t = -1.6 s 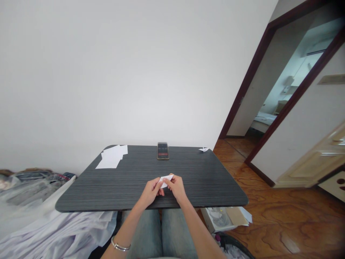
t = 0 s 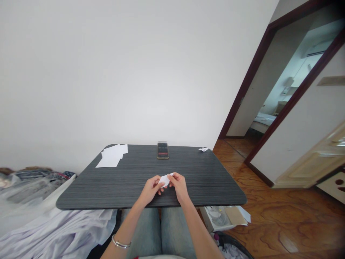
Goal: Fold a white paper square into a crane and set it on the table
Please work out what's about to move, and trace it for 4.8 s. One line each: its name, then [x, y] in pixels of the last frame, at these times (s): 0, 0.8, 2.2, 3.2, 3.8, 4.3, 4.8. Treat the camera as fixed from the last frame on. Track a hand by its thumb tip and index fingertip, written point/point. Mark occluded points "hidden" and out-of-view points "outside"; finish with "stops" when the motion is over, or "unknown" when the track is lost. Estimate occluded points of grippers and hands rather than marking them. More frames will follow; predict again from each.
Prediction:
left hand: [165, 182]/[164, 185] [164, 181]/[165, 185] [164, 180]/[163, 185] [163, 180]/[162, 187] [164, 181]/[163, 187] [157, 175]/[167, 183] [166, 184]/[168, 181]

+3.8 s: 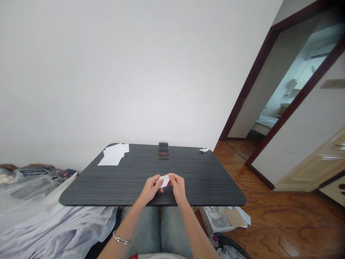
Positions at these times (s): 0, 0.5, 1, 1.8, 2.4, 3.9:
left hand: [164, 180]/[163, 185] [158, 174]/[167, 182] [166, 183]/[168, 181] [165, 179]/[166, 185] stops
right hand: [170, 174]/[165, 178] [171, 173]/[170, 180] [175, 172]/[173, 180] [171, 174]/[168, 179] [167, 176]/[165, 179] [169, 174]/[167, 183]

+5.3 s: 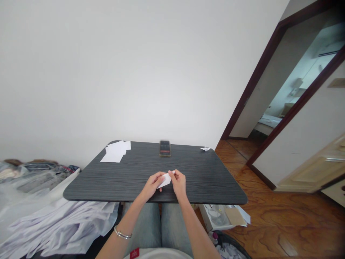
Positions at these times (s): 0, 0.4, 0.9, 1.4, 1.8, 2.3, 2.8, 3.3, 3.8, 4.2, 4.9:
partly folded white origami paper: [165, 180] [167, 177] [167, 178] [163, 176] [166, 173] [165, 172] [166, 172] [165, 176] [163, 177] stops
left hand: [166, 179]/[169, 176] [167, 180]/[166, 180] [167, 182]/[166, 181] [162, 177]/[164, 173] [163, 179]/[165, 174] [163, 177]/[164, 171] [165, 179]/[166, 172] [163, 176]/[165, 172] [163, 178]/[162, 175] [163, 177]/[161, 177] [165, 177]/[164, 180]
right hand: [170, 172]/[170, 178] [165, 176]/[166, 176] [172, 170]/[170, 180] [168, 172]/[166, 172] [171, 172]/[169, 171] [166, 177]/[166, 168] [169, 176]/[167, 170] [168, 175]/[166, 174] [164, 177]/[164, 178] [166, 176]/[166, 177] [167, 176]/[168, 173]

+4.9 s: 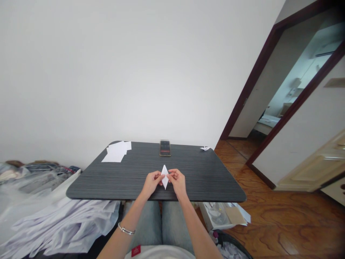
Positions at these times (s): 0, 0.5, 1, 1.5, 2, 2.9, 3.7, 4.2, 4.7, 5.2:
left hand: [165, 176]/[165, 178] [164, 174]/[162, 180] [169, 179]/[166, 182] [169, 182]/[167, 183] [169, 185]/[166, 184] [165, 175]/[162, 180] [164, 174]/[162, 179] [164, 175]/[163, 173] [164, 175]/[163, 173] [162, 173]/[161, 175]
right hand: [167, 175]/[169, 172] [166, 175]/[166, 177] [168, 172]/[169, 177] [170, 172]/[169, 177] [175, 170]/[174, 175] [165, 175]/[167, 179] [165, 175]/[166, 181] [166, 174]/[167, 179] [169, 172]/[168, 175] [169, 174]/[167, 173]

